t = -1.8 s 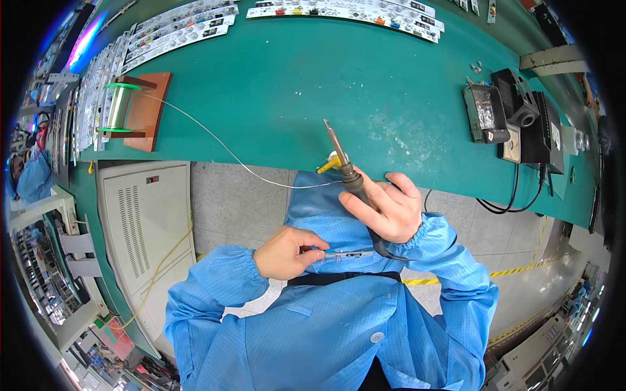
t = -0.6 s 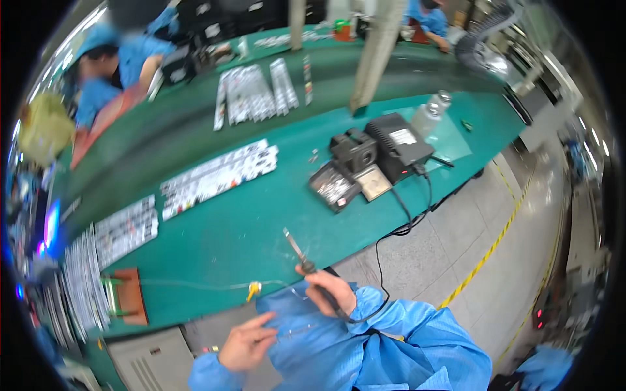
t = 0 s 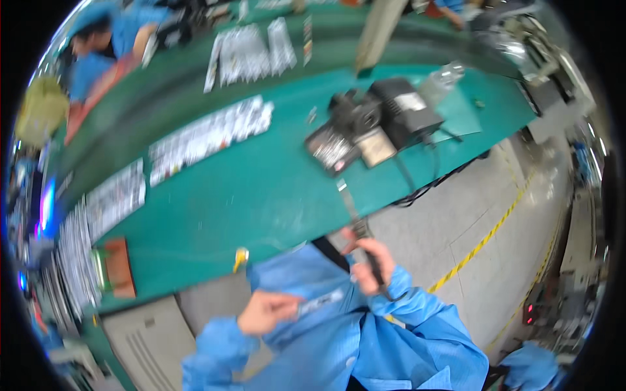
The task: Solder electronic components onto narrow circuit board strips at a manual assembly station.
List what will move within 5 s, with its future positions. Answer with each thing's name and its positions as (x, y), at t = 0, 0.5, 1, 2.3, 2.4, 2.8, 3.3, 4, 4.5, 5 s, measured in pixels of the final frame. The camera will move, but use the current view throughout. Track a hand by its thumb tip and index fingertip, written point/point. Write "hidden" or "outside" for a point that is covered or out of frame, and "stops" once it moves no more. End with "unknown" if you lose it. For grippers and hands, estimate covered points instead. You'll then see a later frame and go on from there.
soldering iron with black handle: (360, 231) (392, 218) (375, 217) (348, 262) (349, 261) (360, 265) (366, 247) (344, 204) (373, 181) (344, 209)
white circuit board strip: (293, 312) (301, 285) (304, 282) (308, 282) (308, 282) (307, 282) (272, 305) (258, 195) (252, 196) (252, 196)
left hand: (293, 308)/(301, 302) (312, 266)/(320, 259) (311, 252)/(320, 244) (310, 248)/(320, 240) (310, 249)/(319, 240) (310, 254)/(320, 246) (291, 303)/(294, 295) (281, 201)/(290, 201) (293, 263)/(302, 248) (313, 264)/(314, 247)
right hand: (355, 267)/(358, 238) (392, 264)/(398, 226) (389, 266)/(384, 224) (351, 278)/(359, 267) (352, 277)/(360, 266) (368, 281)/(372, 271) (359, 283)/(374, 258) (338, 230)/(345, 208) (359, 213)/(366, 187) (338, 243)/(345, 214)

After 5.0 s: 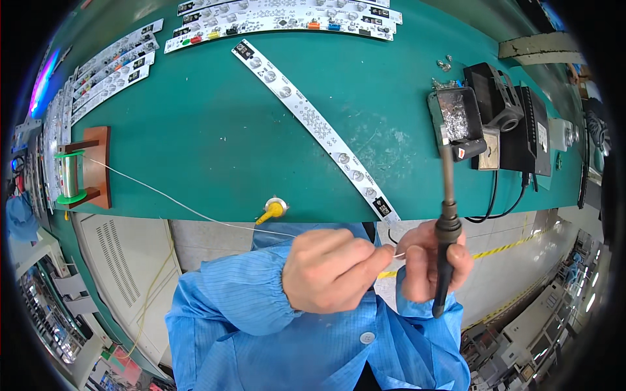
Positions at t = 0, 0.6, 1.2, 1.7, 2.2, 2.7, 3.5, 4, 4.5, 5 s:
soldering iron with black handle: (448, 227) (428, 210) (431, 210) (484, 198) (431, 216) (449, 203) (470, 188) (423, 199) (435, 196) (469, 218)
thin solder wire: (230, 225) (226, 198) (227, 201) (228, 199) (227, 199) (227, 198) (229, 200) (228, 201) (243, 191) (243, 191)
white circuit board strip: (317, 123) (317, 123) (317, 123) (317, 123) (317, 123) (317, 123) (317, 123) (317, 123) (323, 135) (343, 174)
left hand: (368, 265)/(385, 251) (338, 210)/(338, 211) (340, 208)/(339, 209) (340, 207)/(342, 208) (342, 205)/(343, 206) (344, 204)/(344, 204) (342, 204)/(345, 205) (345, 200)/(345, 201) (300, 170)/(310, 147) (276, 144)/(295, 122)
right hand: (410, 253)/(454, 245) (444, 236)/(444, 218) (444, 233)/(442, 216) (469, 233)/(479, 208) (452, 241)/(446, 225) unknown

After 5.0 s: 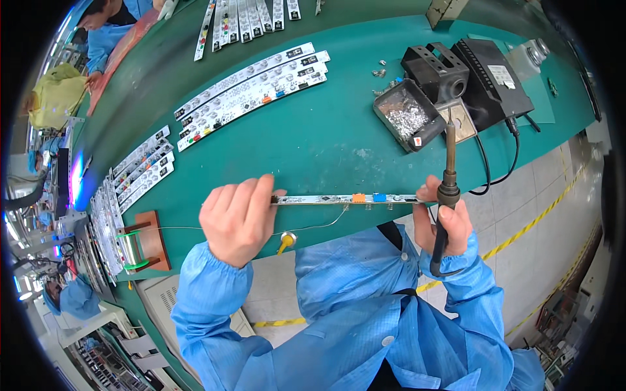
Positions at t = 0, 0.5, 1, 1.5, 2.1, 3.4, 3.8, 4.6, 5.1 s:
soldering iron with black handle: (449, 194) (447, 174) (439, 155) (430, 152) (424, 156) (424, 162) (423, 165) (400, 150) (366, 135)
white circuit board strip: (328, 199) (319, 207) (305, 208) (156, 101) (130, 88) hidden hidden hidden hidden
bunch of white circuit board strips: (233, 22) (233, 22) (233, 22) (233, 22) (225, 18) (232, 17) (203, 22) (270, 159) (267, 149)
left hand: (271, 194)/(272, 177) (241, 232)/(237, 213) (241, 235)/(228, 216) (120, 151)/(120, 146) (211, 46)/(188, 49) (238, 22)/(217, 19) (207, 30)/(193, 20) (272, 203)/(261, 154) (268, 181)/(259, 154)
right hand: (416, 207)/(438, 204) (414, 194)/(436, 190) (413, 186)/(433, 162) (409, 186)/(430, 158) (406, 186)/(427, 158) (404, 193)/(425, 162) (404, 194)/(425, 165) (382, 189)/(393, 154) (370, 171)/(361, 136)

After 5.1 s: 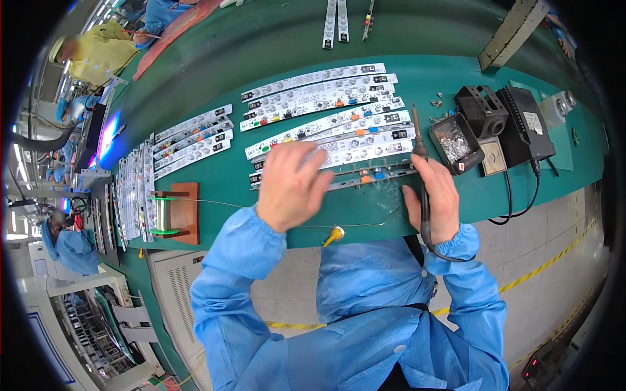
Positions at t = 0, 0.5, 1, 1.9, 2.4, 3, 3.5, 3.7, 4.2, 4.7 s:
soldering iron with black handle: (421, 153) (417, 110) (415, 108) (432, 106) (411, 112) (416, 113) (429, 101) (425, 107) (444, 168) (426, 160)
left hand: (325, 178)/(325, 151) (307, 153)/(309, 143) (302, 141)/(300, 125) (303, 144)/(302, 130) (303, 160)/(303, 149) (305, 170)/(306, 152) (279, 172)/(279, 154) (268, 173)/(267, 153) (274, 215)/(273, 207) (267, 208)/(256, 190)
right hand: (416, 186)/(418, 154) (408, 149)/(415, 111) (408, 142)/(413, 106) (408, 149)/(429, 105) (400, 155)/(406, 116) (398, 159)/(411, 115) (407, 137)/(430, 95) (414, 137)/(430, 103) (431, 196)/(439, 170) (421, 187)/(422, 163)

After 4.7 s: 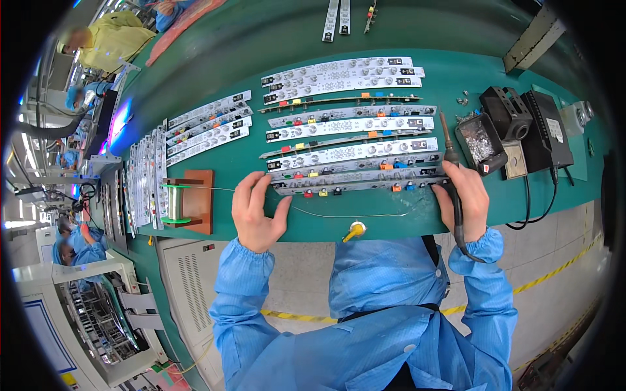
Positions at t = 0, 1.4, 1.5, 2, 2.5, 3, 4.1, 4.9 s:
soldering iron with black handle: (451, 158) (466, 183) (466, 183) (469, 182) (471, 182) (476, 182) (491, 155) (468, 147)
white circuit board strip: (371, 15) (371, 15) (371, 15) (371, 15) hidden hidden (377, 198) (356, 187)
white circuit board strip: (331, 20) (338, 5) (344, 5) outside outside outside (265, 120) (234, 230)
white circuit board strip: (345, 17) (348, 5) (352, 5) outside outside outside (292, 127) (244, 239)
left hand: (284, 198)/(274, 180) (346, 7)/(329, 8) (348, 7)/(331, 7) outside (382, 3)/(377, 0) outside (272, 170)/(280, 138) (244, 246)/(252, 226)
right hand: (444, 185)/(447, 160) (445, 208)/(466, 181) (445, 208)/(467, 180) unknown

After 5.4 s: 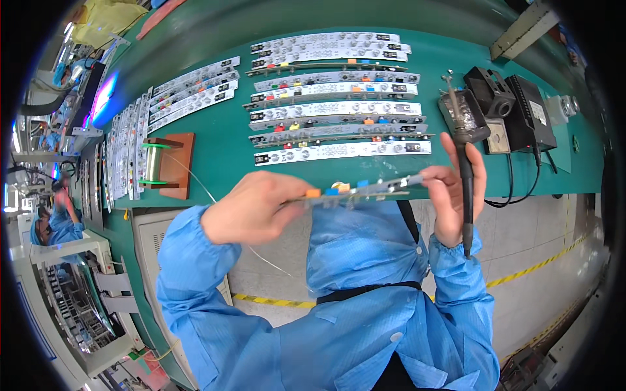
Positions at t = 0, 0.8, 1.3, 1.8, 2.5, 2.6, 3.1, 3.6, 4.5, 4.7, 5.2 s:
soldering iron with black handle: (461, 142) (433, 157) (448, 154) (456, 163) (465, 182) (466, 181) (473, 184) (464, 184) (423, 173) (435, 177) (448, 190)
white circuit board strip: (313, 197) (341, 169) (338, 173) (338, 173) (338, 167) stops
white circuit board strip: (313, 203) (316, 186) (334, 201) (356, 195) (365, 226) (366, 227) (381, 226) (372, 225) (335, 186) (351, 182) (371, 185)
left hand: (300, 215)/(310, 202) (315, 185)/(332, 166) (320, 204)/(335, 183) (326, 209)/(328, 185) (256, 171)/(252, 163) (251, 166)/(247, 158) (375, 200)/(375, 189) (359, 191)/(360, 187) (237, 194)/(238, 185) (243, 193)/(246, 185) (389, 188)/(403, 181)
right hand: (437, 181)/(468, 141) (428, 174)/(427, 163) (429, 185)/(442, 155) (442, 195)/(459, 165) (449, 218)/(470, 184) (449, 217)/(471, 183) (455, 219)/(479, 186) (448, 218)/(471, 183) (416, 191)/(423, 182) (425, 194)/(431, 187) (423, 196)/(441, 194)

